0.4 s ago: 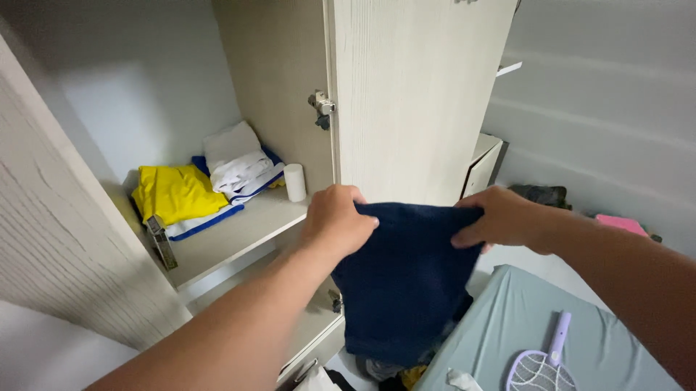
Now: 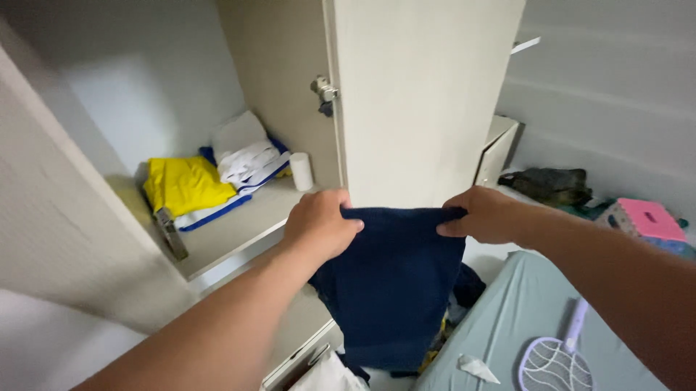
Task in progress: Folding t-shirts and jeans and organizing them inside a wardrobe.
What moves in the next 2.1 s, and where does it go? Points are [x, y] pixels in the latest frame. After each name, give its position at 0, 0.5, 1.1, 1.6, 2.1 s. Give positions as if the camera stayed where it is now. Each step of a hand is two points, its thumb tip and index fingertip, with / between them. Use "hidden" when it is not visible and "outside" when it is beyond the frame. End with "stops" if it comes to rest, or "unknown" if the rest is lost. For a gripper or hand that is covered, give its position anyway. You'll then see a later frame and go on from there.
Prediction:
folded dark blue jeans: [394, 285] [326, 316] [326, 347] [342, 381] outside
left hand: [360, 223]/[346, 214] [286, 270]/[274, 261] [289, 363]/[282, 357] [296, 356]/[288, 353] [337, 378]/[324, 357]
right hand: [440, 232]/[445, 218] [363, 258]/[363, 248] [360, 324]/[349, 316] [348, 333]/[349, 323] [352, 384]/[342, 355]

